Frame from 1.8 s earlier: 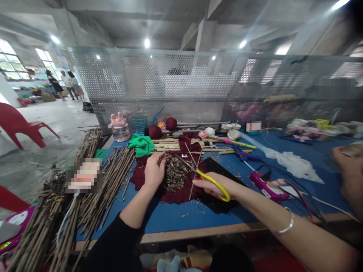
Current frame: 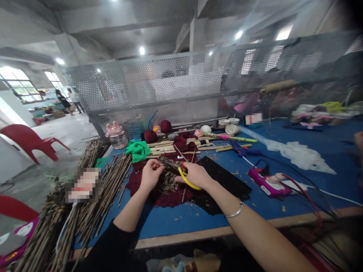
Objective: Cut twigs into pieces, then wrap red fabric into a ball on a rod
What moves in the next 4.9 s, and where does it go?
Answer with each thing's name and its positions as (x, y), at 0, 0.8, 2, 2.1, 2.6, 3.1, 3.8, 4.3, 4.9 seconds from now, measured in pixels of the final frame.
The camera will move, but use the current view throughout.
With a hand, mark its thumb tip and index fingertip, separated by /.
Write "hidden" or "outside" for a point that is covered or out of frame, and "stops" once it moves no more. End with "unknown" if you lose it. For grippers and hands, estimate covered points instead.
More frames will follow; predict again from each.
left hand: (164, 166)/(158, 165) (161, 165)/(155, 166) (161, 165)/(155, 165) (160, 164)/(155, 165) (161, 165)/(155, 161) (161, 166)/(152, 154) (161, 166)/(154, 154) (159, 165)/(153, 159) (161, 168)/(150, 153)

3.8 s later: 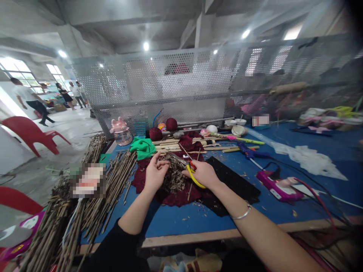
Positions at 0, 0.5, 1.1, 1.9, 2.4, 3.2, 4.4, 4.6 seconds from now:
yellow and red handled scissors: (189, 166) (187, 167) (185, 170) (191, 167) (193, 163) (199, 157) (186, 154) (182, 161)
long brown twig: (192, 186) (192, 186) (192, 186) (192, 186) (192, 186) (192, 186) (190, 198) (185, 200)
left hand: (169, 165)/(160, 153) (166, 163)/(160, 157) (168, 167)/(157, 151) (167, 176)/(168, 165) (150, 191)/(148, 186) (169, 159)/(166, 155) (169, 157)/(171, 156) (171, 160)/(172, 159)
right hand: (183, 172)/(194, 172) (182, 176)/(189, 167) (180, 177)/(187, 172) (188, 171)/(196, 170) (191, 167)/(199, 168) (195, 161)/(202, 165) (177, 165)/(182, 163) (172, 173)/(177, 171)

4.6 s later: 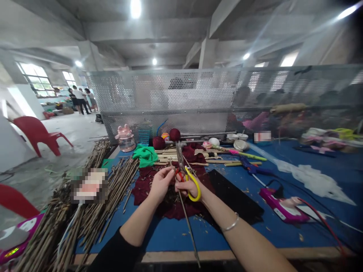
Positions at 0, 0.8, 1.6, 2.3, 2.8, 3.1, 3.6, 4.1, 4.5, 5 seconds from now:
long brown twig: (185, 212) (186, 222) (183, 222) (181, 221) (178, 219) (181, 220) (180, 218) (179, 217) stops
left hand: (174, 170)/(174, 169) (179, 176)/(176, 177) (177, 175)/(177, 177) (175, 174)/(175, 174) (177, 174)/(175, 177) (178, 175)/(176, 178) (175, 173)/(176, 175) (178, 175)/(177, 179) (179, 177)/(178, 181) (177, 175)/(178, 176)

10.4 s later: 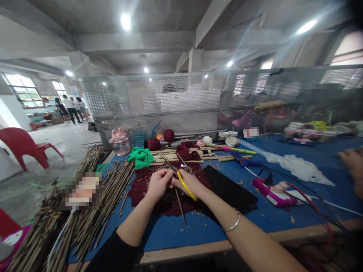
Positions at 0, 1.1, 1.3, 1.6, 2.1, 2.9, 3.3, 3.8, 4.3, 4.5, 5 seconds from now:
long brown twig: (180, 204) (180, 201) (179, 201) (179, 200) (178, 198) (177, 197) (177, 200) (177, 198) (176, 197) stops

